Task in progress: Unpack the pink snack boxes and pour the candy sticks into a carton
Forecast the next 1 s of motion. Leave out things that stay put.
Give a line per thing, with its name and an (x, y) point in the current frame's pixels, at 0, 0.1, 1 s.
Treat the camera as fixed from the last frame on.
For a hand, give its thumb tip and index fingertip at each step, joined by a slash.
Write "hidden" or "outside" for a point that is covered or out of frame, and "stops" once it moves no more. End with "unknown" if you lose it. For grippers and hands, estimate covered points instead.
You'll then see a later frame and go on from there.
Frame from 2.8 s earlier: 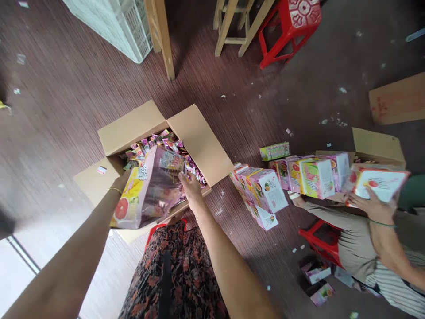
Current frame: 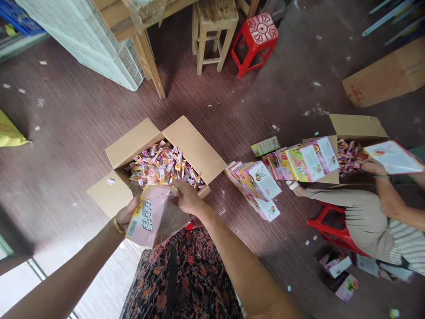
right hand: (174, 196)/(173, 195) (173, 196)/(173, 196) (180, 218)/(183, 224)

